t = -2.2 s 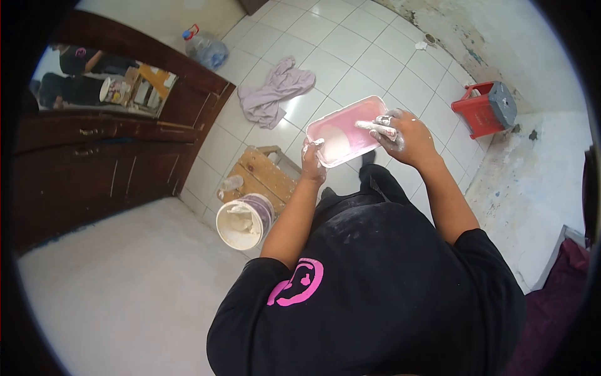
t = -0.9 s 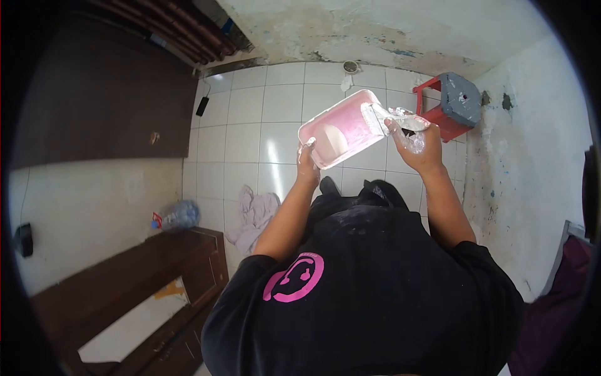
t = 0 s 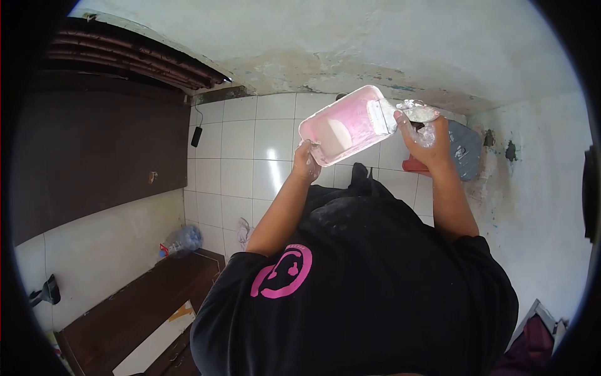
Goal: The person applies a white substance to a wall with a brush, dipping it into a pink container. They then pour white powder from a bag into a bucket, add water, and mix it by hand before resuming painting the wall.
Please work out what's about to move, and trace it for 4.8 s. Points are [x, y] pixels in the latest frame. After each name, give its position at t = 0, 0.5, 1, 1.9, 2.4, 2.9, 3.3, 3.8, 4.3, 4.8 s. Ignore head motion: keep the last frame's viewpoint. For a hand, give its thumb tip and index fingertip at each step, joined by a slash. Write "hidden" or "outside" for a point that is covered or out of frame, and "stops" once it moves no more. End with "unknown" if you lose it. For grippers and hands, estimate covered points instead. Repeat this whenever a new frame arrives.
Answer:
pink plastic container: [347, 125] [334, 114] [329, 109] [333, 113] [335, 115] [335, 116] [335, 120] [352, 112] [349, 113] [343, 110]
white-coated paintbrush: [399, 114] [386, 109] [380, 101] [376, 104] [365, 108] [351, 106] [359, 111] [355, 112] [347, 114] [351, 105]
left hand: [311, 140]/[322, 129] [298, 120]/[311, 112] [301, 122]/[304, 105] [303, 120]/[311, 111] [307, 125]/[313, 113] [309, 128]/[314, 119] [306, 127]/[317, 123] [322, 124]/[326, 111] [318, 128]/[322, 114] [315, 127]/[319, 110]
right hand: [398, 117]/[402, 118] [385, 108]/[390, 109] [379, 100]/[383, 101] [374, 103]/[380, 102] [365, 108]/[371, 107] [349, 111]/[354, 105] [359, 115]/[364, 110] [354, 116]/[359, 111] [344, 120]/[349, 114] [347, 111]/[353, 104]

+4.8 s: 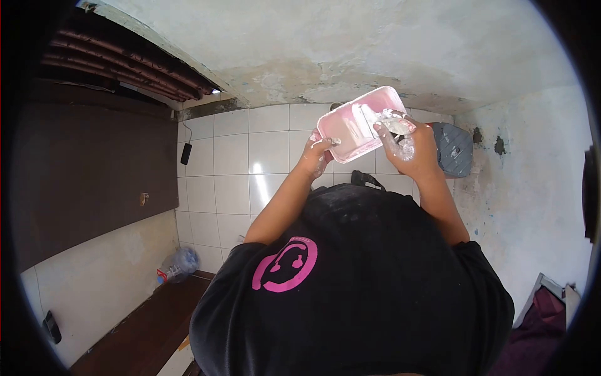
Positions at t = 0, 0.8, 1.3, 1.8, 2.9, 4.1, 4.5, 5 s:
pink plastic container: [361, 123] [356, 109] [352, 106] [346, 104] [341, 110] [319, 82] [359, 48] [401, 19]
white-coated paintbrush: [381, 122] [398, 116] [389, 117] [383, 117] [375, 118] [370, 96] [448, 52] [505, 8]
left hand: [335, 141]/[335, 124] [334, 135]/[333, 117] [332, 133]/[329, 116] [328, 133]/[324, 114] [320, 134]/[319, 118] [294, 112]/[298, 95] [332, 69]/[337, 59] [381, 36]/[379, 29]
right hand: [379, 128]/[383, 121] [418, 116]/[410, 115] [408, 116]/[403, 116] [394, 121]/[393, 118] [385, 117]/[384, 113] [394, 103]/[389, 99] [470, 71]/[467, 61] [515, 35]/[516, 26]

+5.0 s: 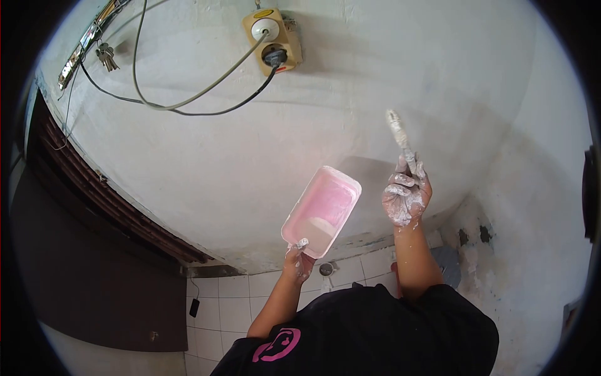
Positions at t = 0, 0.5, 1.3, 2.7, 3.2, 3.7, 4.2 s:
pink plastic container: [321, 211] [315, 211] [266, 232] [273, 226] [278, 225] [278, 227] [273, 239]
white-coated paintbrush: [403, 141] [361, 135] [308, 135] [314, 151] [325, 173] [325, 148] [329, 140]
left hand: [302, 242]/[308, 226] [301, 241]/[304, 226] [247, 256]/[256, 244] [254, 247]/[264, 236] [257, 247]/[268, 236] [259, 248]/[269, 239] [256, 261]/[263, 250]
right hand: [421, 165]/[418, 155] [369, 147]/[374, 142] [304, 140]/[308, 140] [312, 156]/[314, 154] [321, 178]/[322, 177] [322, 157]/[324, 151] [325, 143]/[327, 142]

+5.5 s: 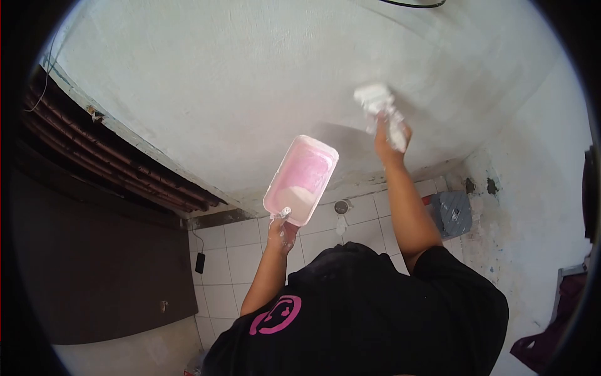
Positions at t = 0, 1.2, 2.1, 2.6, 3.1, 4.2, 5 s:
pink plastic container: [301, 180] [293, 189] [291, 192] [289, 185] [296, 176] [284, 176] [280, 177]
white-coated paintbrush: [384, 111] [306, 195] [293, 199] [337, 171] [360, 154] [397, 119] [397, 146]
left hand: [289, 211]/[288, 194] [268, 210]/[275, 194] [270, 213]/[271, 190] [266, 206]/[273, 188] [266, 197]/[274, 181] [256, 199]/[261, 184] [251, 198]/[256, 183]
right hand: [381, 113]/[380, 107] [301, 202]/[302, 193] [288, 207]/[294, 194] [345, 167]/[337, 155] [380, 152]/[357, 142] [390, 109]/[406, 106] [392, 136]/[401, 136]

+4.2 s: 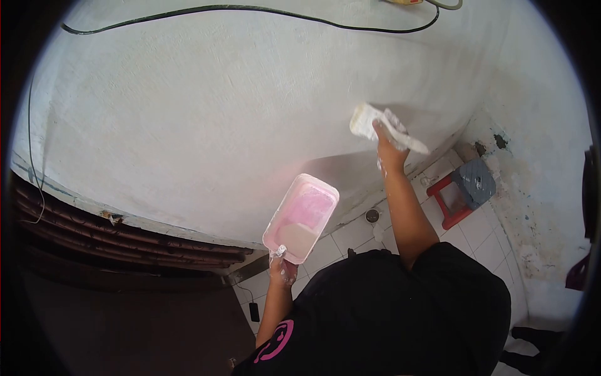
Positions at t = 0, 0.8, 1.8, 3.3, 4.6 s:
pink plastic container: [301, 218] [298, 220] [297, 221] [310, 218] [437, 172]
white-coated paintbrush: [383, 128] [394, 150] [378, 44] [395, 113] [471, 167]
left hand: [284, 248]/[284, 232] [278, 249]/[278, 232] [276, 248]/[281, 234] [293, 248]/[298, 227] [428, 202]/[419, 184]
right hand: [373, 122]/[387, 112] [386, 143]/[394, 138] [356, 34]/[380, 32] [388, 110]/[394, 106] [469, 174]/[465, 166]

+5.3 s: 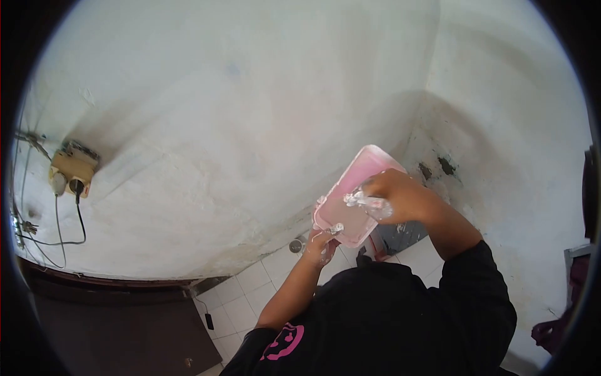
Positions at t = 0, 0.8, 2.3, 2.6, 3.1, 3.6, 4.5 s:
pink plastic container: [355, 195] [353, 191] [279, 243] [264, 250] [278, 247] [315, 190] [398, 183]
white-coated paintbrush: [366, 201] [414, 149] [345, 123] [341, 40] [358, 106] [381, 128] [481, 160]
left hand: [338, 228]/[338, 204] [335, 215]/[344, 203] [269, 272]/[274, 255] [255, 279]/[262, 261] [264, 274]/[271, 258] [306, 222]/[307, 201] [379, 212]/[377, 191]
right hand: [368, 209]/[361, 202] [417, 145]/[410, 135] [336, 113]/[341, 115] [326, 30]/[329, 35] [352, 95]/[355, 94] [374, 120]/[373, 121] [480, 158]/[481, 135]

